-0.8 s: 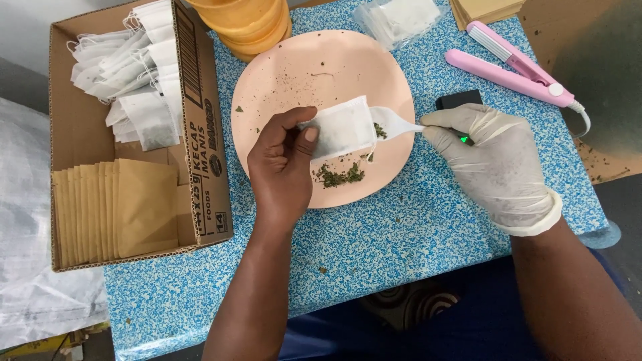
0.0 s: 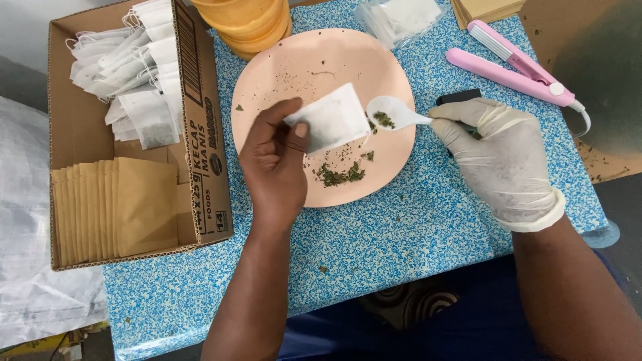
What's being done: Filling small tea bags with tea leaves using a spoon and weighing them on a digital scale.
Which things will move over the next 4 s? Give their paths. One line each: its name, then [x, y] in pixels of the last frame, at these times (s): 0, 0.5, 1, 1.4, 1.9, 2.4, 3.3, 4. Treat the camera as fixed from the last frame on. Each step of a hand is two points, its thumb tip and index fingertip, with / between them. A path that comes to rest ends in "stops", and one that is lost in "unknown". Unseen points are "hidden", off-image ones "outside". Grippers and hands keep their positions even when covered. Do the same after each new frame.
white tea bag with leaves: [330, 119] [313, 111] [323, 125] [376, 146] [367, 154] [356, 148] stops
white plastic spoon: [405, 116] [380, 148] [376, 152] [386, 154] [403, 157] [404, 151] stops
left hand: [305, 126]/[297, 104] [288, 127]/[283, 108] [295, 128]/[290, 120] [350, 148]/[344, 142] [367, 159]/[371, 144] [355, 152]/[358, 141] stops
right hand: [433, 124]/[428, 111] [406, 148]/[407, 145] [398, 153]/[400, 149] [387, 156]/[387, 140] [400, 151]/[397, 146] [496, 101]/[488, 98] [474, 119]/[470, 119] [478, 120]/[471, 116]

